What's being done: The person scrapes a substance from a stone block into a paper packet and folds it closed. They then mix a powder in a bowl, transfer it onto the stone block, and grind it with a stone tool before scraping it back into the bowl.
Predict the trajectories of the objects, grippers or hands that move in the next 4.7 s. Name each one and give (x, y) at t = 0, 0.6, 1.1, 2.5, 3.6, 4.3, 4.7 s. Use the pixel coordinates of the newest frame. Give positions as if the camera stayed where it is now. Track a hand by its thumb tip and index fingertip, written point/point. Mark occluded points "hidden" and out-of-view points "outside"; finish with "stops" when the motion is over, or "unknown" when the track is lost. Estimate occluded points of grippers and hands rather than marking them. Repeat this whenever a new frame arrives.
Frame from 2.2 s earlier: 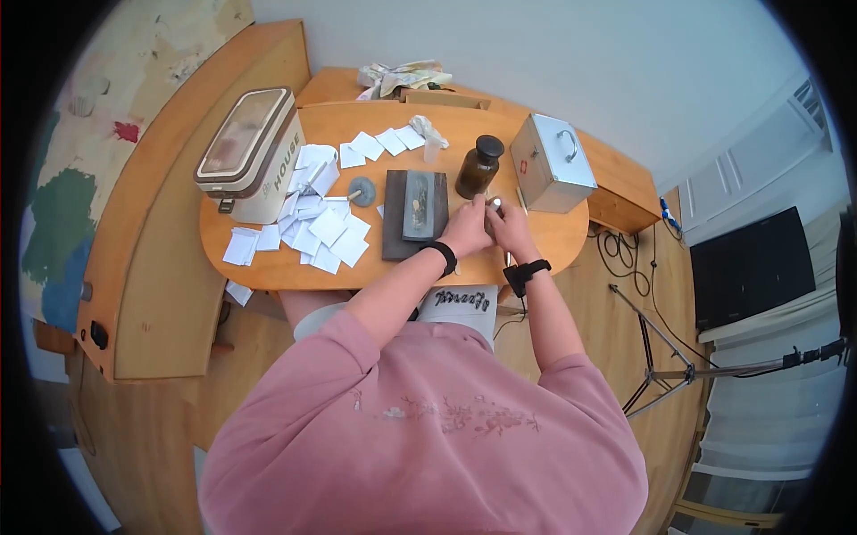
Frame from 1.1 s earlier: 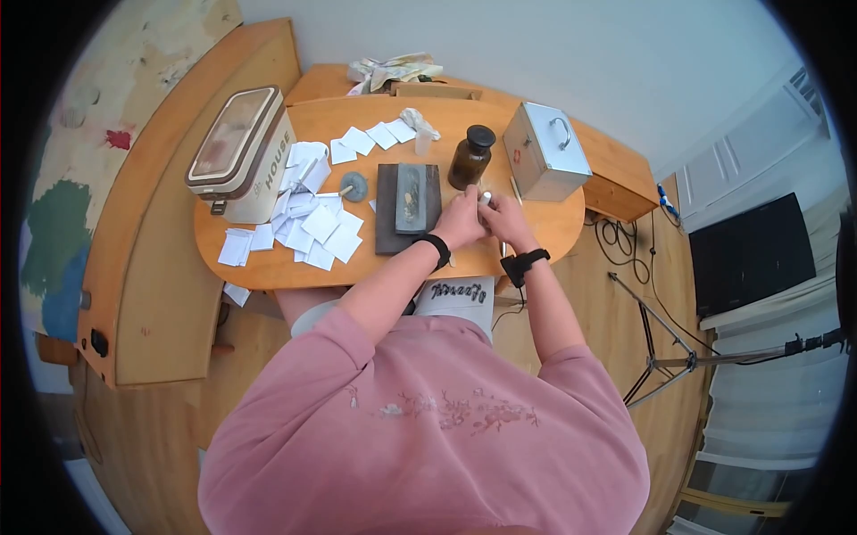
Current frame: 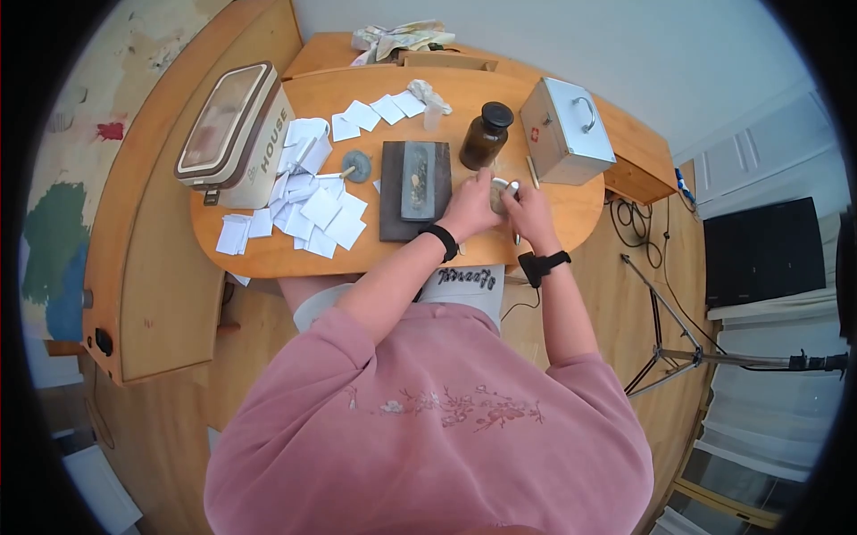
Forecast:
white ceramic pestle: (510, 191) (501, 165) (514, 163) (539, 170) (559, 187) stops
metal spoon: hidden hidden hidden (520, 210) (522, 205) (543, 202) (514, 202)
left hand: (505, 214)/(491, 180) (506, 215)/(492, 180) (507, 213)/(491, 177) (502, 222)/(489, 164) (495, 214)/(495, 183) (497, 231)/(487, 177) (504, 216)/(494, 166)
right hand: (500, 191)/(505, 195) (494, 187)/(496, 189) (500, 185)/(504, 187) (534, 184)/(527, 188) (520, 230)/(525, 234) (548, 213)/(552, 210) (518, 201)/(518, 202)

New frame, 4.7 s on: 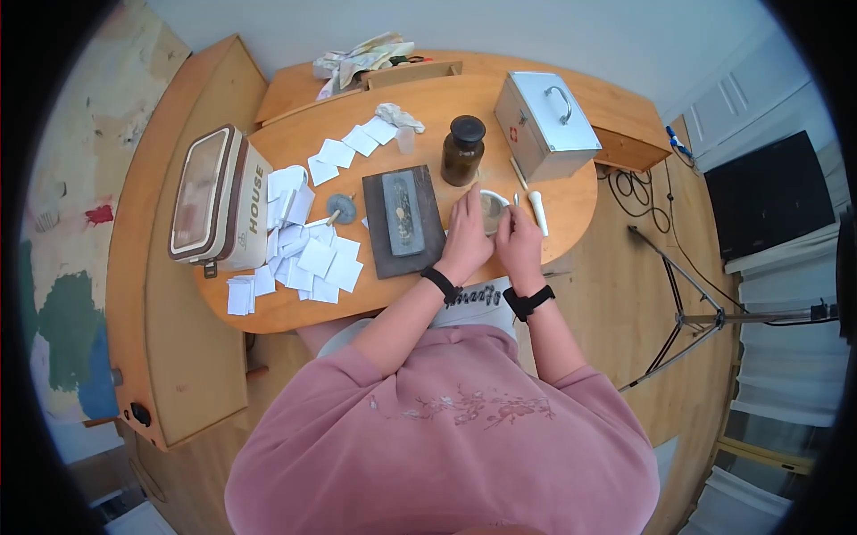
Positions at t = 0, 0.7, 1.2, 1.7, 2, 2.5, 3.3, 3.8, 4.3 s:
metal spoon: (502, 218) (493, 198) (493, 211) (500, 208) (504, 210) (506, 205) (492, 200) (508, 216) (499, 231)
right hand: (506, 214)/(507, 214) (500, 202)/(500, 200) (493, 212)/(489, 213) (507, 211)/(497, 214) (517, 204)/(506, 208) (508, 184)/(504, 201) (489, 200)/(489, 199) (512, 229)/(511, 221) (506, 237)/(500, 240)

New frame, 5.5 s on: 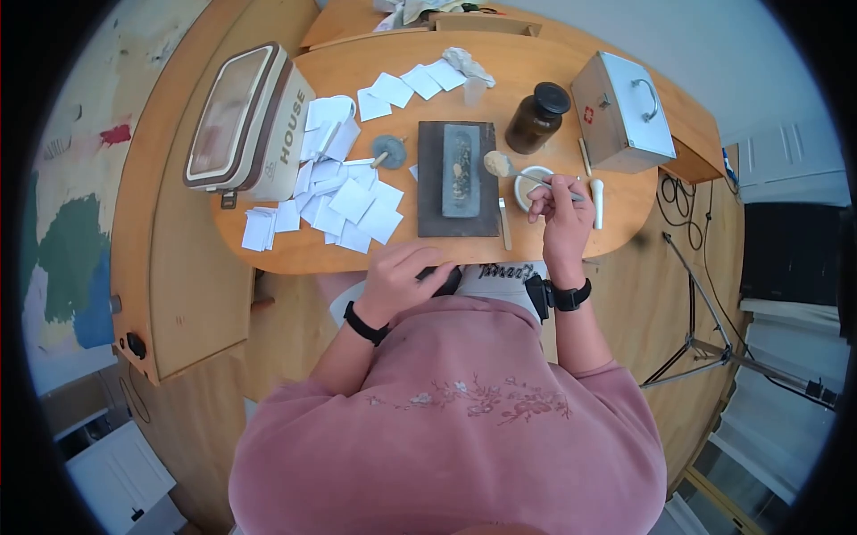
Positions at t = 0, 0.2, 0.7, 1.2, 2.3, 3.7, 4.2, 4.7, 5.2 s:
metal spoon: (529, 178) (505, 184) (489, 181) (479, 166) (549, 204) (563, 204) (507, 192) (484, 179) (557, 203)
left hand: (449, 266)/(439, 258) (403, 257)/(392, 253) (383, 251)/(376, 251) (380, 253)/(373, 251) (546, 239)/(512, 181) (538, 249)/(531, 208) (467, 271)/(464, 263) (432, 247)/(427, 240) (503, 264)/(502, 242)
right hand: (561, 178)/(547, 182) (533, 180)/(519, 186) (501, 185)/(498, 189) (486, 174)/(486, 166) (560, 221)/(556, 207) (586, 211)/(572, 207) (530, 193)/(513, 192) (488, 199)/(487, 188) (559, 218)/(558, 210)

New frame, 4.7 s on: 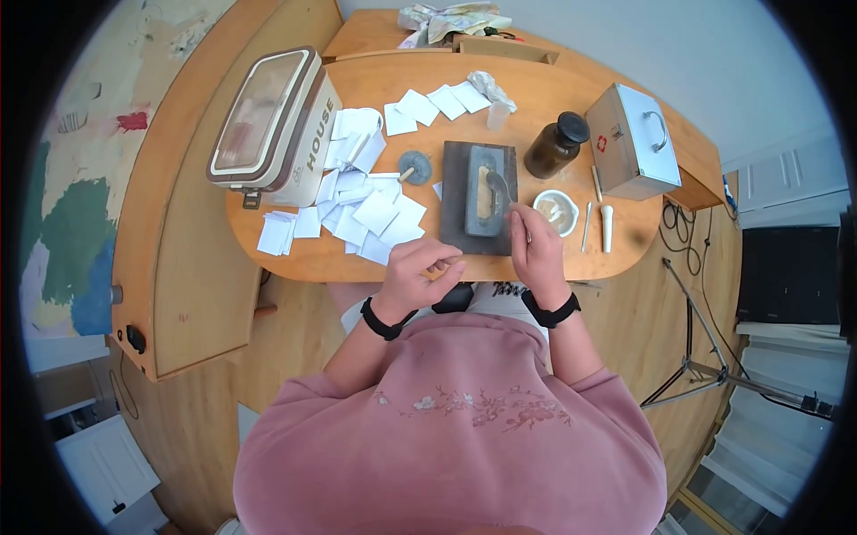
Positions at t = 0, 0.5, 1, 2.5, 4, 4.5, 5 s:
metal spoon: (510, 201) (575, 226) (574, 220) (577, 229) (581, 236) (566, 239) (566, 239)
left hand: (459, 262)/(455, 255) (524, 281)/(524, 260) (546, 269)/(535, 225) (520, 303)/(524, 285) (477, 274)/(476, 263) (479, 283)/(478, 273) (465, 285)/(462, 280)
right hand: (513, 219)/(512, 209) (575, 240)/(574, 233) (573, 232)/(571, 223) (593, 231)/(578, 228) (594, 246)/(582, 239) (587, 258)/(588, 247) (523, 256)/(535, 257)

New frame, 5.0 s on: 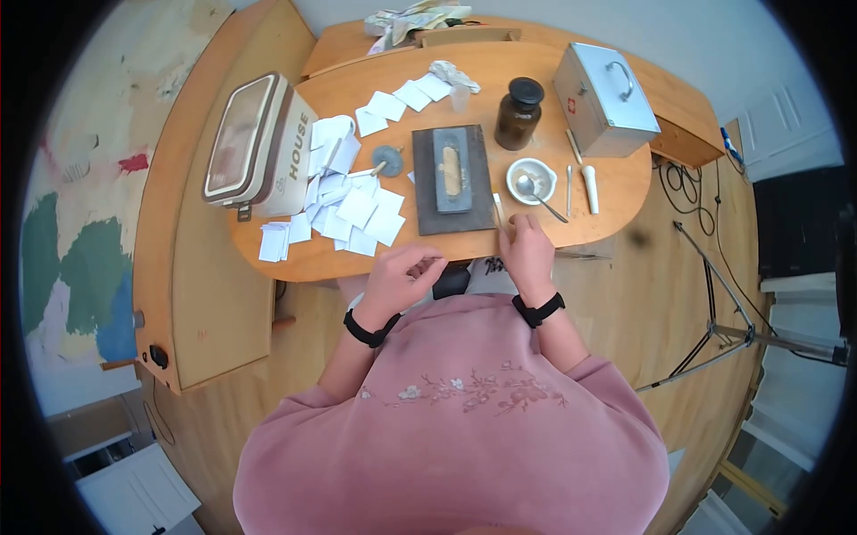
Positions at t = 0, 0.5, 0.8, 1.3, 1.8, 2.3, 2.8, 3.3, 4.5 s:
small wooden brush: (499, 213) (510, 204) (490, 196) (463, 204) (464, 188) (435, 186) (455, 171) (462, 143) (436, 137)
left hand: (439, 261)/(436, 256) (399, 245)/(397, 243) (388, 219)/(386, 216) (376, 213)/(374, 209) (384, 204)/(382, 200) (385, 199)/(383, 195) (383, 202)/(382, 197) (383, 206)/(381, 200) (377, 207)/(378, 203)
right hand: (502, 228)/(514, 227) (520, 225)/(528, 226) (496, 217)/(503, 217) (472, 231)/(475, 231) (472, 211)/(478, 213) (451, 209)/(458, 211) (463, 194)/(469, 198) (469, 158)/(474, 162) (451, 141)/(456, 143)

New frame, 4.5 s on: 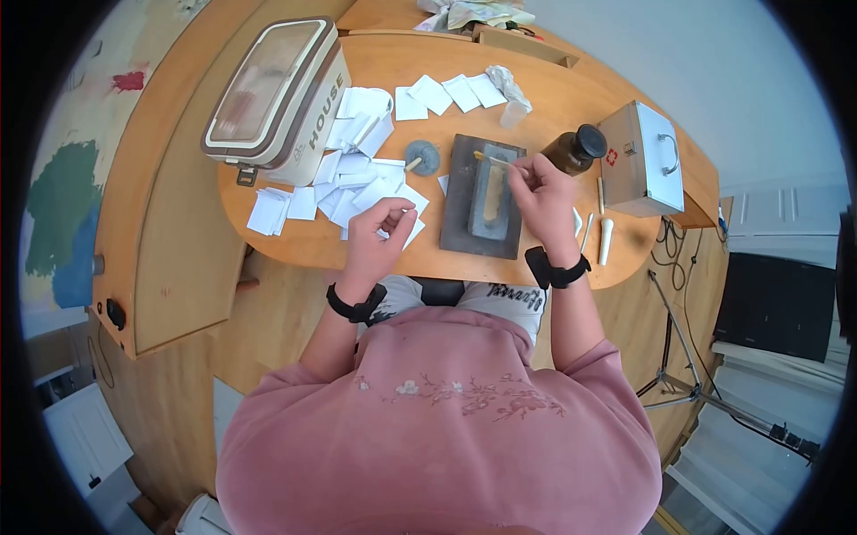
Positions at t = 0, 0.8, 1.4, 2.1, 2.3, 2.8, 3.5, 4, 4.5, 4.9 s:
small wooden brush: (498, 160) (463, 170) (536, 216) (552, 208) (527, 235) (529, 241) hidden hidden hidden hidden
stone grinding wheel with wooden axle: (422, 158) (422, 158) (422, 158) (422, 158) (423, 158) (418, 144) (502, 180) (502, 170) (495, 187) (494, 203)
left hand: (412, 214)/(413, 209) (397, 218)/(397, 214) (411, 218)/(410, 213) (419, 201)/(415, 195) (419, 163)/(411, 161) (410, 153)/(402, 159) (479, 175)/(476, 175) (484, 160)/(481, 155) (472, 187)/(465, 183) (471, 199)/(464, 195)
right hand: (513, 170)/(516, 173) (479, 151)/(479, 148) (554, 198)/(552, 205) (550, 220)/(551, 210) (525, 254)/(526, 240) (533, 257)/(535, 247) (519, 195)/(522, 186) (514, 185)/(518, 181) (512, 198)/(514, 192) (514, 213)/(517, 207)

